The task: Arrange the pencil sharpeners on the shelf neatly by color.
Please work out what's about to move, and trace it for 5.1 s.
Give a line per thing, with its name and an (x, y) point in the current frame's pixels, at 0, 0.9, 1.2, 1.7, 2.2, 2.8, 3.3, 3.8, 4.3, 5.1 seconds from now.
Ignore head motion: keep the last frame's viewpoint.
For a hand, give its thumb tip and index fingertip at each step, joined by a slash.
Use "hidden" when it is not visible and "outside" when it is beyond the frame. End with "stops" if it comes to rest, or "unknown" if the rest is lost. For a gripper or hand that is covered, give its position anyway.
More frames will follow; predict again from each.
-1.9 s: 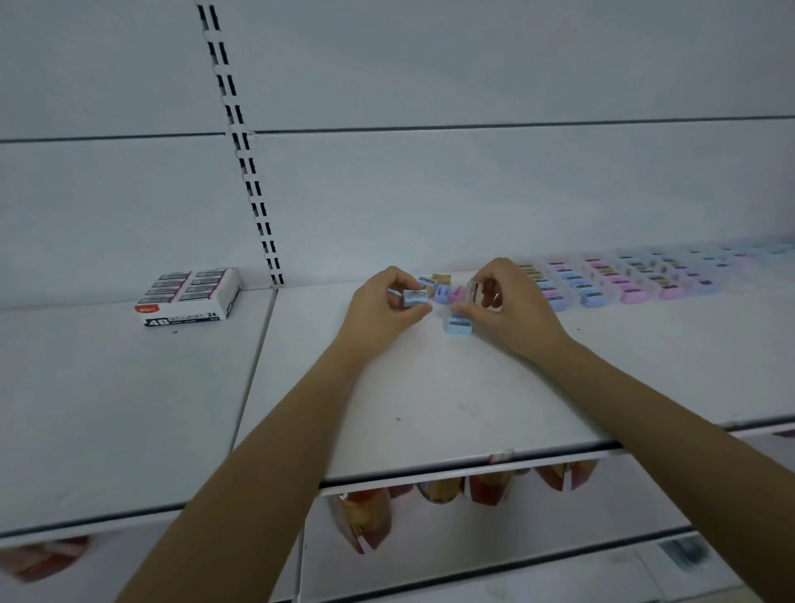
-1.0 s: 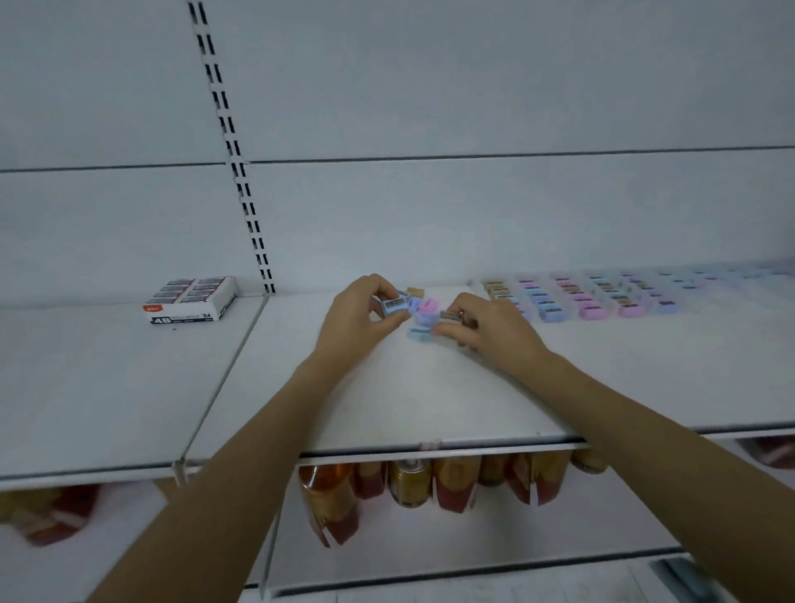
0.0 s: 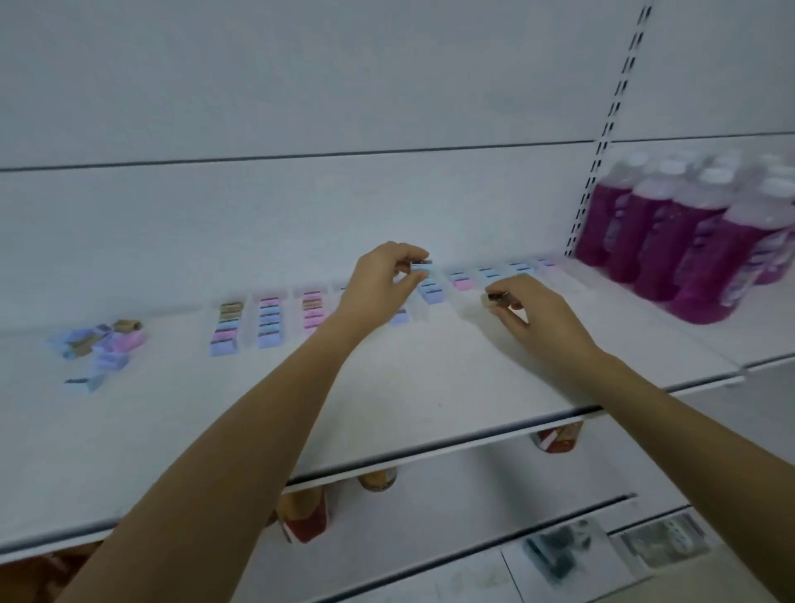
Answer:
light blue pencil sharpener: (420, 265) (477, 295) (483, 290) (479, 290) stops
brown pencil sharpener: (493, 300) (504, 287) stops
light blue pencil sharpener: hidden hidden hidden hidden hidden hidden hidden hidden (68, 347) (100, 338)
light blue pencil sharpener: (82, 384) (82, 384) (82, 384) (82, 384) (82, 384) (82, 384) (82, 384) (82, 384) (86, 367) (141, 377)
left hand: (417, 270)/(420, 255) (474, 281)/(470, 280) (482, 290)/(470, 304) (481, 290)/(468, 302) (481, 286)/(468, 295) (350, 270)/(333, 263) outside outside/(21, 366) (55, 352)/(75, 331) (102, 351)/(111, 331)
right hand: (494, 303)/(487, 293) (513, 286)/(507, 285) (513, 286)/(502, 284) (516, 285)/(501, 286) (521, 277)/(503, 275) (438, 313)/(418, 314) (141, 463)/(123, 425) (96, 395)/(95, 368) (77, 370)/(95, 372) (133, 377)/(132, 350)

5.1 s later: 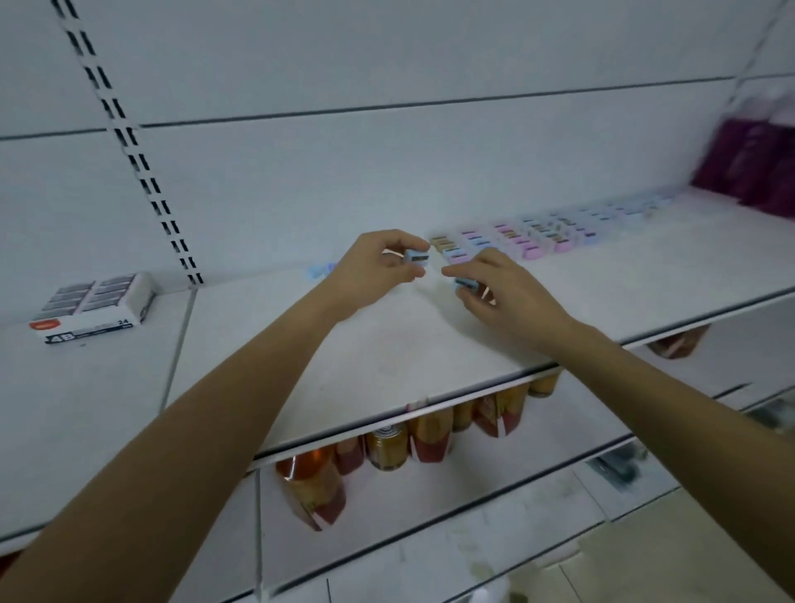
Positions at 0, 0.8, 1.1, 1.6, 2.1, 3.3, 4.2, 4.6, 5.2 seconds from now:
light blue pencil sharpener: (417, 257) (688, 256) (713, 235) (669, 175) (671, 199) (668, 212) stops
light blue pencil sharpener: (467, 285) outside outside (768, 200) (707, 190) (701, 203) hidden hidden hidden
left hand: (421, 268)/(427, 250) (736, 264)/(731, 255) (749, 239)/(764, 227) (693, 172)/(691, 167) (694, 191)/(696, 185) (705, 207)/(671, 217) (655, 177)/(615, 180) (603, 191)/(572, 173) (394, 305)/(372, 257)
right hand: (457, 287)/(441, 267) (779, 325)/(777, 312) (793, 293)/(784, 269) (762, 202)/(764, 196) (716, 189)/(704, 182) (716, 204)/(697, 200) (713, 190)/(693, 187) (655, 246)/(624, 228) (503, 296)/(469, 271)

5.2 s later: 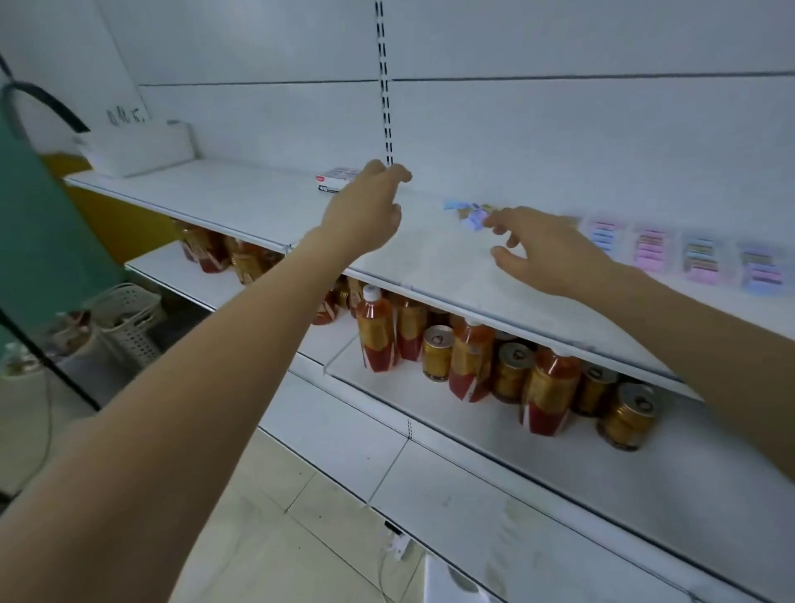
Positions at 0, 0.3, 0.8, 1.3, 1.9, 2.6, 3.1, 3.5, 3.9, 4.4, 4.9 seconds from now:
light blue pencil sharpener: (452, 205) (452, 205) (452, 205) (448, 200) (442, 193) (449, 192) (542, 202) (669, 264) (793, 250) outside outside
brown pencil sharpener: (463, 213) (463, 213) (460, 210) (450, 213) (461, 199) (456, 203) (596, 245) (787, 329) outside outside outside
left hand: (393, 200)/(406, 171) (408, 209)/(416, 195) (417, 204)/(428, 191) (441, 206)/(440, 204) (440, 195)/(439, 185) (446, 195)/(457, 181) (551, 207)/(556, 196) (715, 279)/(696, 272) outside outside outside
right hand: (492, 243)/(482, 216) (488, 231)/(486, 211) (459, 205)/(461, 201) (446, 218)/(451, 220) (465, 214)/(467, 196) (457, 212)/(466, 206) (584, 260)/(600, 246) (766, 338)/(775, 317) outside outside outside

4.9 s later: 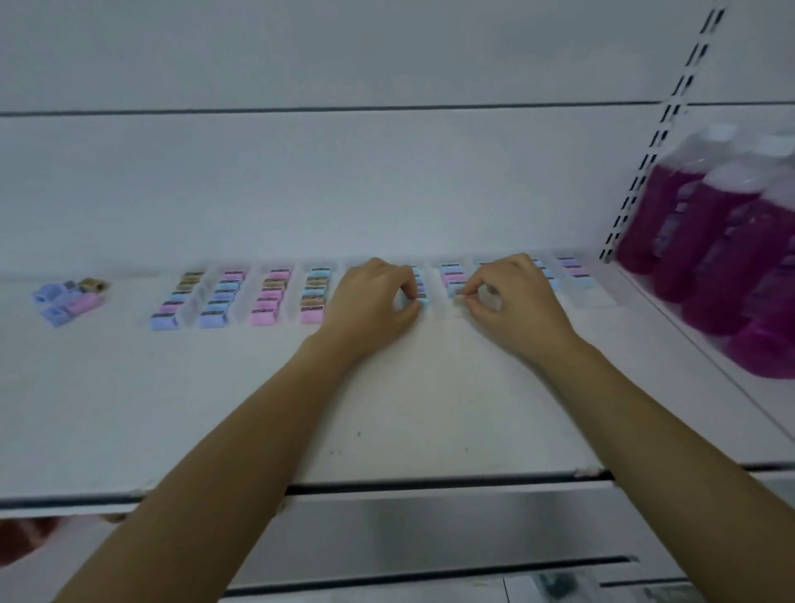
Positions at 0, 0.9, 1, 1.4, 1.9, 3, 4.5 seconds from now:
lavender pencil sharpener: hidden hidden hidden hidden hidden (45, 296) outside
lavender pencil sharpener: hidden hidden hidden hidden hidden (51, 294) (111, 420)
left hand: (414, 296)/(409, 292) (410, 300)/(408, 306) (410, 296)/(408, 305) (361, 265)/(359, 271) (42, 289)/(69, 262) (32, 297)/(53, 280) (11, 403)/outside
right hand: (467, 298)/(466, 296) (475, 292)/(462, 291) (480, 286)/(465, 283) (460, 284)/(442, 272) (140, 370)/(122, 346) (66, 290)/(60, 311) (103, 432)/(103, 385)

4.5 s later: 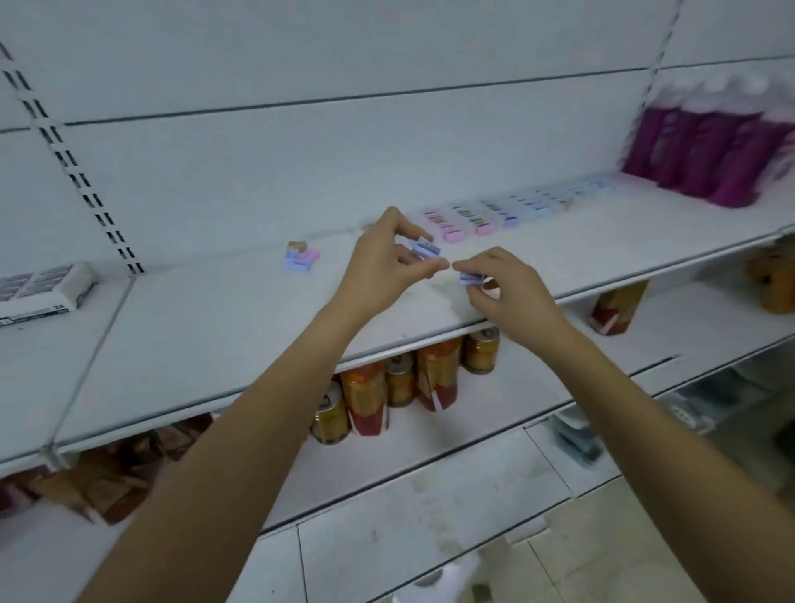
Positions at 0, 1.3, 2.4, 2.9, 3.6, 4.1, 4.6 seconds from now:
lavender pencil sharpener: (425, 250) (576, 165) (589, 203) stops
lavender pencil sharpener: (471, 279) (634, 185) (609, 198) (612, 196) (618, 193) stops
left hand: (448, 261)/(423, 242) (588, 163)/(585, 160) (597, 197)/(585, 212) (602, 189)/(575, 204) (609, 188)/(582, 203) (583, 171)/(567, 175) (416, 215)/(405, 208)
right hand: (470, 285)/(450, 264) (630, 188)/(622, 180) (621, 193)/(604, 198) (624, 188)/(600, 191) (633, 183)/(610, 196) (640, 177)/(613, 178) (507, 258)/(478, 240)

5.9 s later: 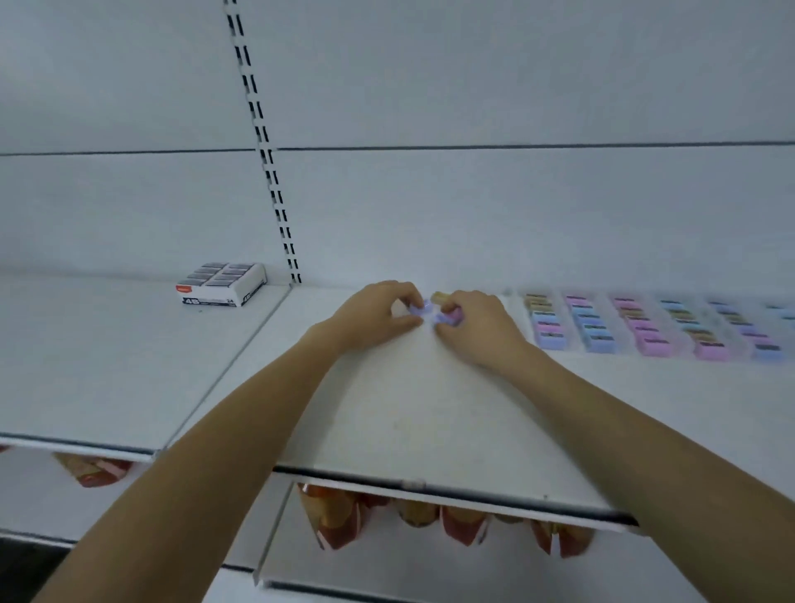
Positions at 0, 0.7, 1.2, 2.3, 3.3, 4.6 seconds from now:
lavender pencil sharpener: (419, 310) (412, 303) (409, 292) outside outside outside
lavender pencil sharpener: (446, 318) (434, 313) (440, 306) outside outside outside
left hand: (416, 314)/(420, 307) (393, 289)/(420, 295) (394, 287)/(421, 280) outside outside outside
right hand: (439, 320)/(443, 317) (436, 317)/(429, 302) (450, 313)/(444, 283) outside outside outside

